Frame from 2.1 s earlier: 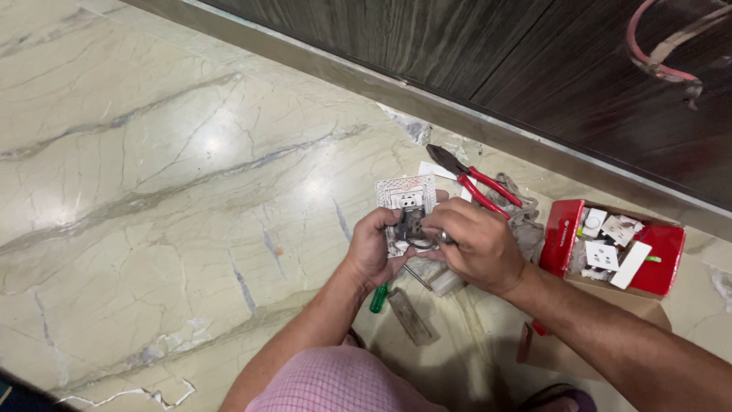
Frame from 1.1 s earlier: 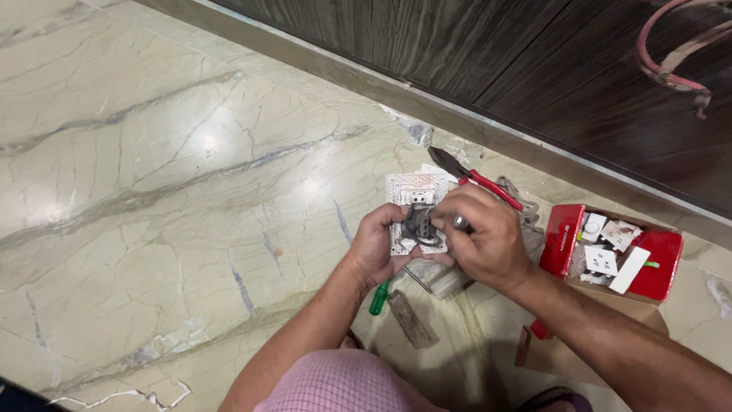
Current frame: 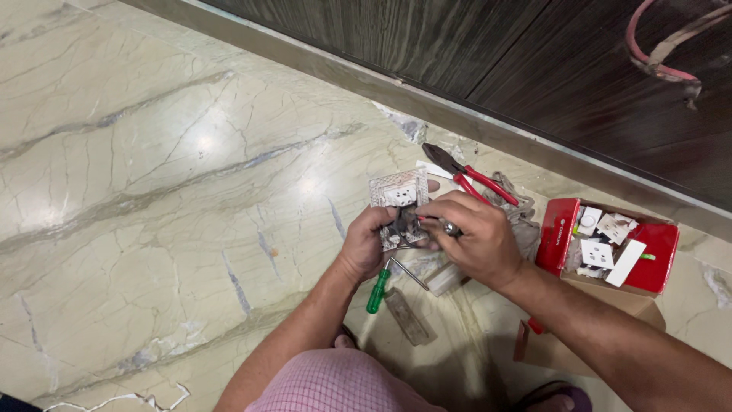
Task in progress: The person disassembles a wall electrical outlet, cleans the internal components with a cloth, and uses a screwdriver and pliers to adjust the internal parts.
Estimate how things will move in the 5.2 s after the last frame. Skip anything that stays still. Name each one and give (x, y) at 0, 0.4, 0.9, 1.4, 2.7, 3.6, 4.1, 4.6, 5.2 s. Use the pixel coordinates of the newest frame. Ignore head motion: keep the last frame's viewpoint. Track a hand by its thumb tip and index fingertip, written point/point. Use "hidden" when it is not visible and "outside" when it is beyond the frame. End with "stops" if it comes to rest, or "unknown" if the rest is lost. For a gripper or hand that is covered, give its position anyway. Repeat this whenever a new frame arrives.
white electrical outlet plate: (400, 211) (411, 208) (385, 206) (370, 197) (399, 208) stops
dark green-handled screwdriver: (450, 228) (444, 217) (459, 212) (459, 227) (447, 210) (453, 214) (453, 206) (448, 218) (457, 211)
metal screwdriver bit: (431, 182) (419, 201) (449, 159) (437, 203) (411, 179) (424, 174) (425, 169) (422, 181) (424, 200)
left hand: (394, 211)/(430, 187) (404, 215)/(434, 187) (380, 209)/(418, 185) (352, 196)/(404, 174) (388, 206)/(424, 204) (396, 210)/(430, 194) (399, 213)/(425, 199) (394, 212)/(426, 191) (391, 206)/(429, 199)
right hand: (430, 222)/(421, 214) (437, 219)/(431, 218) (436, 220)/(435, 225) (449, 231)/(455, 219) (423, 214)/(425, 205) (427, 215)/(428, 213) (431, 212)/(434, 212) (426, 218)/(429, 219) (431, 214)/(431, 204)

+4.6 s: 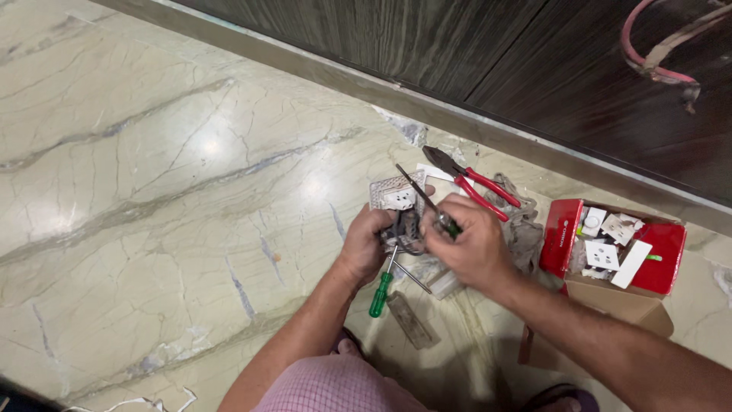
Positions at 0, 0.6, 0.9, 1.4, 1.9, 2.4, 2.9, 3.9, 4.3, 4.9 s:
white electrical outlet plate: (398, 211) (402, 213) (401, 211) (406, 208) (347, 189) (364, 200) (361, 202) (381, 212) (382, 215) (389, 220)
dark green-handled screwdriver: (447, 223) (455, 217) (447, 223) (454, 210) (431, 233) (451, 243) stops
red-handled pliers: (464, 176) (464, 176) (464, 176) (464, 176) (464, 176) (464, 175) (460, 172) (515, 210) (499, 227) (500, 229)
metal screwdriver bit: (416, 188) (418, 207) (420, 217) (439, 180) (409, 221) (414, 233) (414, 233) hidden hidden hidden
left hand: (394, 217)/(425, 196) (390, 211)/(429, 204) (395, 216)/(425, 205) (396, 215)/(425, 196) (338, 191)/(375, 162) (346, 199)/(396, 174) (343, 202)/(395, 179) (364, 206)/(421, 195) (365, 209)/(423, 200) (377, 217)/(426, 212)
right hand: (425, 223)/(429, 224) (430, 219)/(430, 209) (428, 227)/(427, 220) (429, 220)/(431, 218) (442, 244)/(437, 229) (490, 210)/(493, 188) (489, 201)/(480, 192) (543, 274)/(508, 249) (535, 271)/(505, 254) (531, 274)/(510, 267)

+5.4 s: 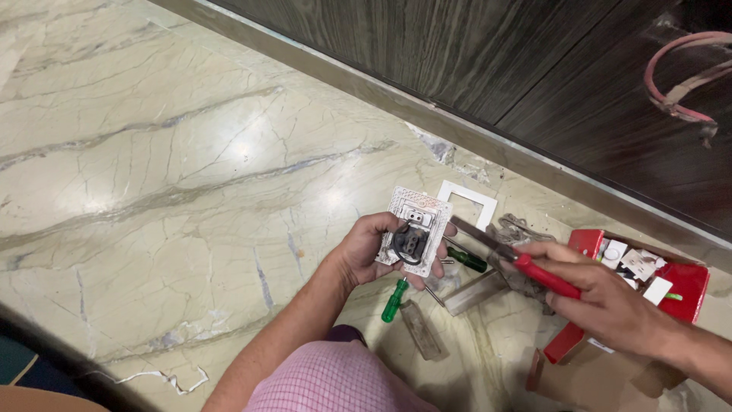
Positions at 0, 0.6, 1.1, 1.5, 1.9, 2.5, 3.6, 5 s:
white electrical outlet plate: (413, 231) (421, 241) (420, 243) (420, 245) (427, 247) (430, 256) (375, 213) (402, 219)
red-handled pliers: (512, 257) (497, 255) (492, 259) (492, 268) (501, 287) (505, 299) (555, 326) (538, 263)
left hand: (401, 223)/(448, 232) (411, 233)/(453, 243) (411, 234)/(455, 246) (415, 237)/(454, 254) (421, 250)/(460, 256) (421, 261)/(459, 248) (366, 227)/(382, 209) (385, 213)/(442, 208)
right hand: (554, 301)/(513, 267) (558, 282)/(526, 246) (560, 283)/(534, 250) (553, 282)/(541, 246) (560, 326)/(543, 296) (550, 347)/(531, 319) (611, 344)/(571, 316) (569, 307)/(536, 279)

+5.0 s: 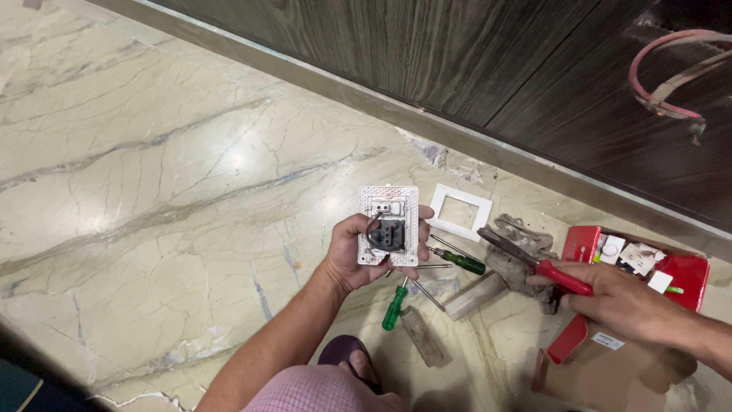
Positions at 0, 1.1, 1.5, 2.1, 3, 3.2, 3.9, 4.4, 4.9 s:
white electrical outlet plate: (389, 227) (420, 248) (421, 251) (425, 252) (420, 253) (422, 254) (418, 251) (391, 238) (389, 240)
red-handled pliers: (533, 262) (497, 262) (499, 266) (498, 283) (502, 267) (499, 267) (497, 287) (537, 236) (503, 222)
left hand: (370, 222)/(430, 213) (407, 246)/(463, 242) (409, 247)/(465, 245) (412, 251)/(462, 247) (408, 249)/(462, 248) (410, 250)/(465, 248) (404, 250)/(456, 243) (374, 230)/(434, 226) (371, 232)/(431, 231)
right hand: (567, 306)/(533, 279) (555, 289)/(527, 251) (552, 281)/(545, 252) (514, 319)/(550, 328) (553, 296)/(535, 261) (556, 292)/(539, 256) (523, 317)/(555, 322) (551, 262)/(570, 259) (523, 246)/(526, 232)

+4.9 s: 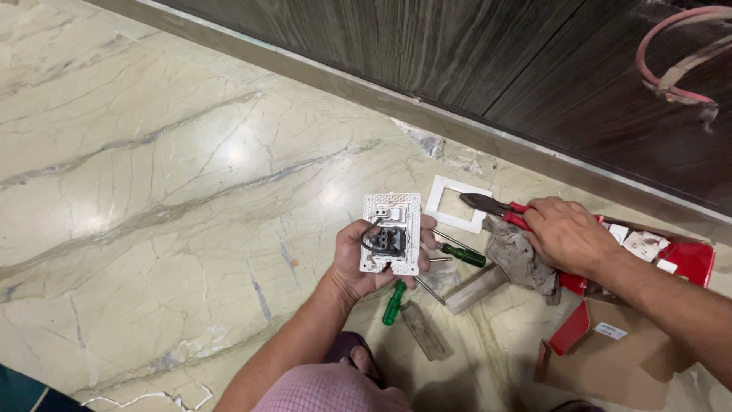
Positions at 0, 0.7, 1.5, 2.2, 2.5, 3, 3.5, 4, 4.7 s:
white electrical outlet plate: (390, 233) (407, 231) (377, 213) (352, 209) (352, 212) (348, 210) (357, 199) stops
dark green-handled screwdriver: (464, 254) (460, 252) (456, 249) (447, 246) (450, 246) (463, 241) (458, 239) (457, 238) (542, 213)
left hand: (372, 226)/(433, 223) (395, 233)/(444, 218) (367, 217)/(410, 190) (345, 213)/(377, 183) (350, 212)/(366, 214) (330, 205)/(326, 196) (417, 243)/(429, 232) (420, 241)/(431, 237) (504, 209)/(512, 194)
right hand: (527, 234)/(530, 219) (435, 263)/(419, 241) (466, 240)/(472, 230) (442, 272)/(447, 265) (453, 261)/(460, 246) (467, 249)/(473, 240) (453, 245)/(456, 236) (463, 246)/(470, 252) (559, 228)/(562, 244)

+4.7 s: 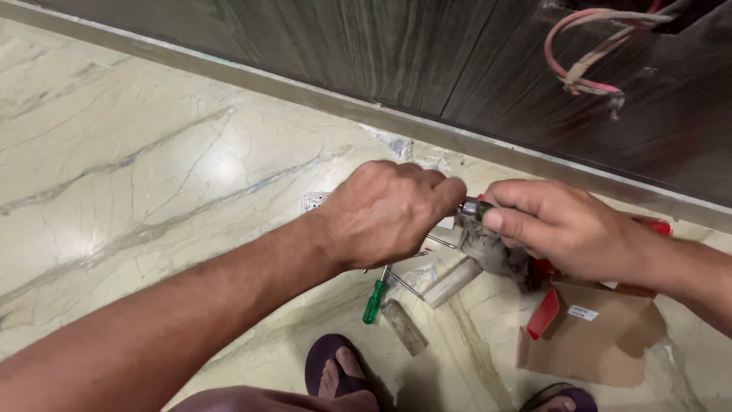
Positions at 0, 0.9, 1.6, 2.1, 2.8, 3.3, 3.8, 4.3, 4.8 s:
dark green-handled screwdriver: (478, 209) (468, 209) (484, 195) (480, 187) (487, 198) (481, 196) (486, 214) (468, 257) (453, 229)
metal screwdriver bit: hidden hidden hidden hidden hidden hidden (458, 205) (327, 215) (353, 251)
left hand: (435, 209)/(444, 194) (428, 222)/(440, 216) (463, 197)/(462, 159) (467, 198)/(464, 175) (453, 195)/(455, 192) (439, 192)/(451, 192) (428, 204)/(450, 205) (320, 225)/(323, 238) (350, 263)/(350, 251)
right hand: (494, 223)/(501, 238) (468, 222)/(488, 219) (472, 203)/(491, 198) (485, 200)/(504, 190) (476, 216)/(497, 205) (489, 201)/(501, 232) (485, 226)/(491, 233) (478, 261)/(481, 275) (455, 241)/(457, 228)

